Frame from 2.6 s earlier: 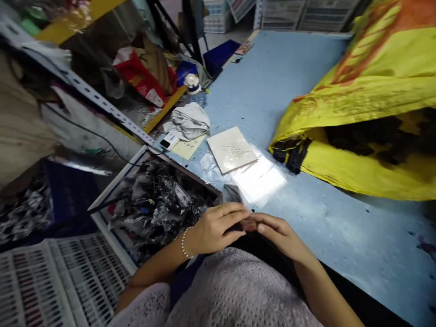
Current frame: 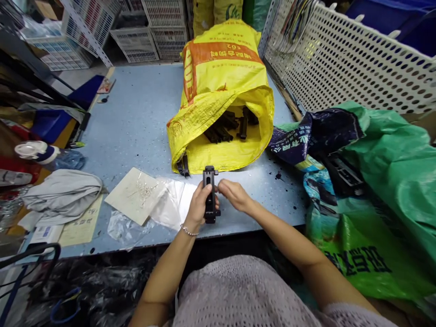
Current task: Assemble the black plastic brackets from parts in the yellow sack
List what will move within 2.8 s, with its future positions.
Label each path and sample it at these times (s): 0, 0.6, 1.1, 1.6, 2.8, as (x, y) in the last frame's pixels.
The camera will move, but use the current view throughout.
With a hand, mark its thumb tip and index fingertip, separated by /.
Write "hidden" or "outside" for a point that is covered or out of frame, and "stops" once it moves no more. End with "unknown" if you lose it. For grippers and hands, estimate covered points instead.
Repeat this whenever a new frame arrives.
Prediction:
black plastic bracket: (210, 193) (241, 205) (248, 217) (229, 209) (203, 191)
bunch of black plastic strips: (183, 165) (183, 165) (183, 165) (181, 162) (229, 201)
left hand: (211, 185)/(213, 187) (238, 216)/(242, 198) (242, 217)/(250, 194) (223, 190)/(222, 183) (212, 186)/(206, 173)
right hand: (218, 190)/(219, 196) (232, 175)/(235, 188) unknown

